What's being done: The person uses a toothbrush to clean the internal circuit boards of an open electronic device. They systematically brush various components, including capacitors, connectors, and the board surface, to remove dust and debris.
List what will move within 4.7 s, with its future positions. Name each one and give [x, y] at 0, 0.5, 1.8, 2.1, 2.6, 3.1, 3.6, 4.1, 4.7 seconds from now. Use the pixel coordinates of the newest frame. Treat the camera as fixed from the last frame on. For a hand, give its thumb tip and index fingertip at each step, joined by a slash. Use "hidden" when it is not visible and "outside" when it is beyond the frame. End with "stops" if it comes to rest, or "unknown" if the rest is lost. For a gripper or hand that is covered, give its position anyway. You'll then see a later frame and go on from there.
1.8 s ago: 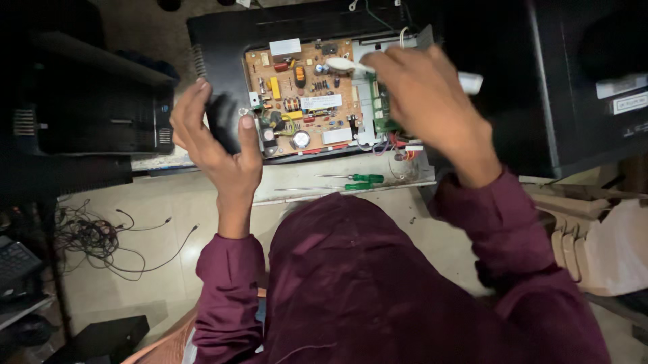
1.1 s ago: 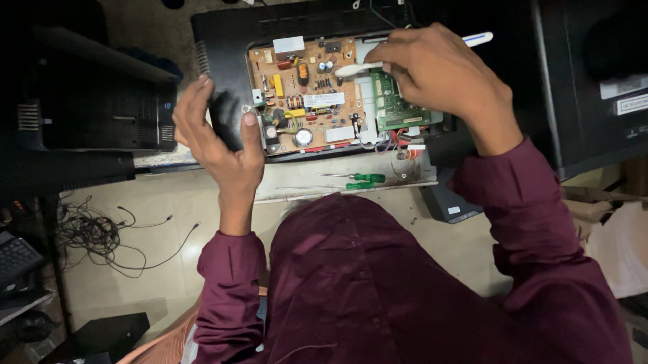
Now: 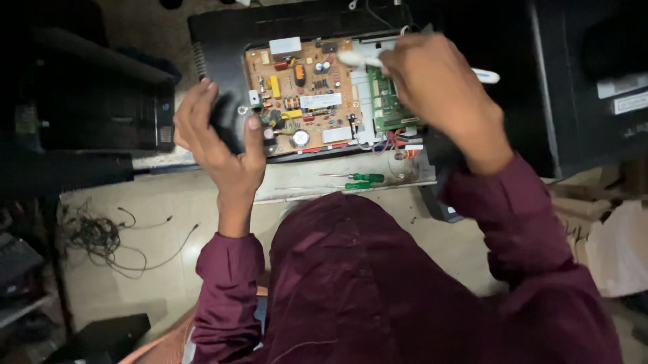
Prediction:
white and blue toothbrush: [419, 68] [410, 49] [344, 24] [394, 96] [405, 120] [390, 103] [325, 65] [329, 61] [346, 163]
left hand: [254, 116]/[211, 88] [255, 113]/[211, 85] [259, 116]/[219, 88] [257, 117]/[216, 90] [256, 119]/[219, 92] [251, 119]/[242, 110] [259, 124]/[253, 116] [255, 125]/[251, 117] [243, 110]/[240, 103]
right hand: [386, 71]/[384, 65] [384, 49]/[383, 41] [331, 42]/[321, 40] [374, 116]/[365, 107] [384, 132]/[372, 121] [360, 119]/[357, 111] [299, 86]/[297, 78] [299, 86]/[303, 76] [328, 174]/[307, 140]

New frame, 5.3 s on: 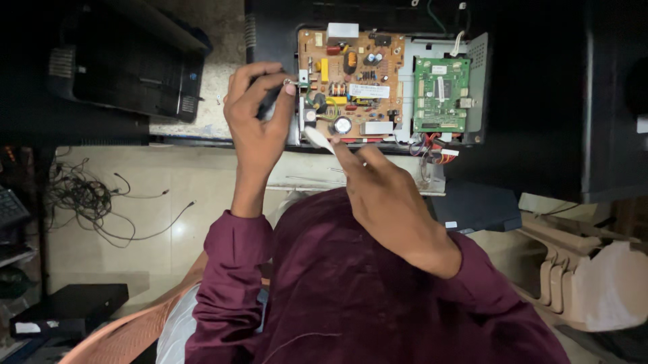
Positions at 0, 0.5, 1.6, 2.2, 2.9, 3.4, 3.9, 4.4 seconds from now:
white and blue toothbrush: [362, 175] [356, 174] [364, 160] [392, 166] [417, 176] [471, 196] [496, 177] [501, 181]
right hand: [350, 177]/[336, 136] [345, 174]/[323, 133] [341, 161]/[349, 153] [373, 160]/[378, 156] [407, 168]/[413, 165] [469, 194]/[466, 179] [477, 167]/[479, 159] [488, 164]/[496, 167]

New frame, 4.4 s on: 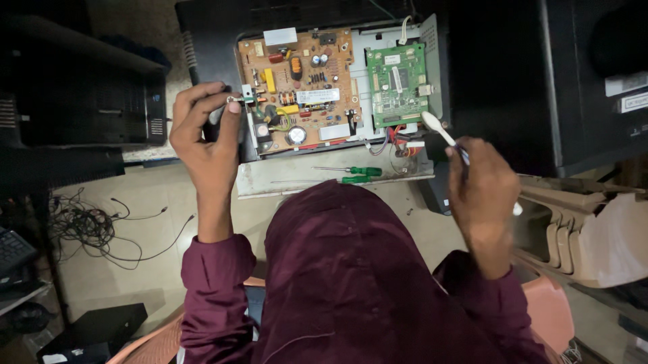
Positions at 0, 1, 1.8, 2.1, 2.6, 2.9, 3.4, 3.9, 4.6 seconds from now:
white and blue toothbrush: [470, 163] [484, 143] [469, 150] [464, 150] [433, 160] [472, 156] [419, 169] [401, 167] [386, 131]
right hand: [454, 147]/[462, 148] [459, 141]/[456, 126] [444, 135]/[451, 146] [431, 135]/[436, 140] [412, 151]/[414, 143] [455, 148]/[451, 143] [412, 173]/[402, 130] [389, 168]/[390, 121] [379, 135]/[382, 83]

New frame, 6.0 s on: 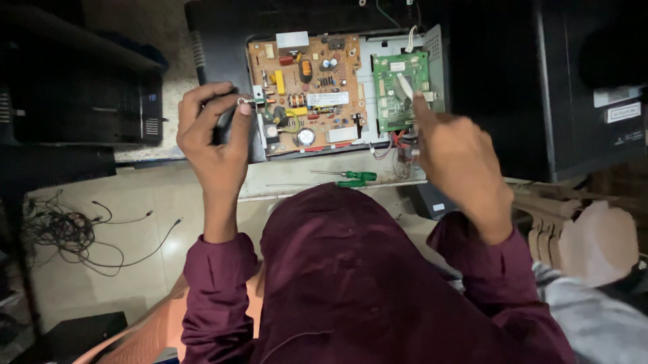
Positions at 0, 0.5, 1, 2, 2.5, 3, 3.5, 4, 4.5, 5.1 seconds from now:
white and blue toothbrush: [435, 128] [456, 72] [469, 80] [462, 100] [483, 75] [500, 29] [473, 107] [452, 129] [413, 152] [422, 135]
left hand: [244, 106]/[239, 98] [243, 107]/[238, 99] [242, 106]/[236, 98] [243, 105]/[238, 96] [244, 105]/[237, 97] [243, 107]/[236, 99] [244, 107]/[239, 99] [241, 106]/[234, 98] [236, 109]/[231, 101] [270, 139]/[262, 129]
right hand: [429, 144]/[420, 95] [432, 81]/[398, 47] [439, 76]/[415, 55] [453, 105]/[451, 59] [472, 72]/[453, 41] [480, 39]/[453, 26] [448, 106]/[456, 94] [451, 146]/[450, 119] [424, 175]/[417, 184] [430, 155]/[421, 172]

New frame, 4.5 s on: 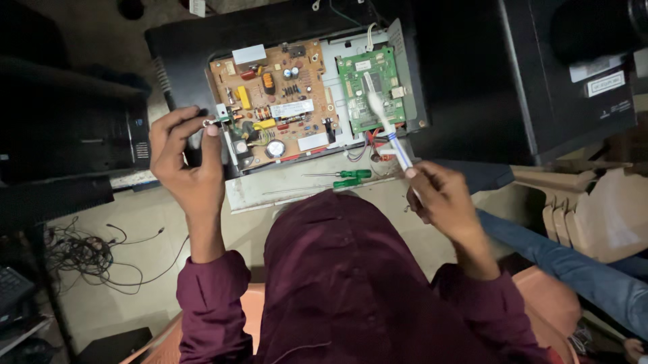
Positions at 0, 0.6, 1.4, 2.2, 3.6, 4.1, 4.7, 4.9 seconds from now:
white and blue toothbrush: [397, 150] [404, 131] [413, 118] [415, 130] [411, 138] [413, 130] [429, 140] [403, 129]
left hand: [212, 128]/[206, 120] [245, 154]/[236, 146] [402, 116]/[409, 92] [343, 154]/[346, 140] [193, 139]/[163, 107] stops
right hand: [410, 171]/[404, 181] [413, 151]/[407, 168] [451, 160]/[444, 141] [433, 137]/[426, 127] [417, 148]/[420, 139] [417, 149]/[419, 138] [438, 152]/[441, 142] [422, 148]/[421, 136]

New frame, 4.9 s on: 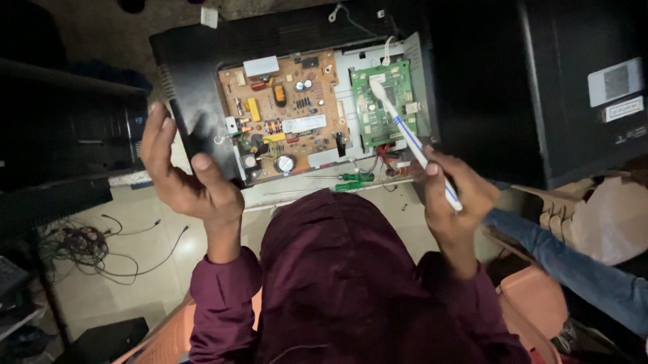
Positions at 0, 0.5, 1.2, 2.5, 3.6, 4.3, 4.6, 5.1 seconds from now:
white and blue toothbrush: [414, 144] [412, 125] [440, 162] [443, 153] [424, 137] [430, 154] [410, 133] [430, 174]
right hand: [433, 164]/[432, 151] [438, 145]/[433, 134] [472, 171]/[463, 165] [469, 164]/[457, 158] [452, 149]/[443, 140] [457, 168]/[451, 158] [437, 151]/[431, 142] [447, 185]/[452, 180]

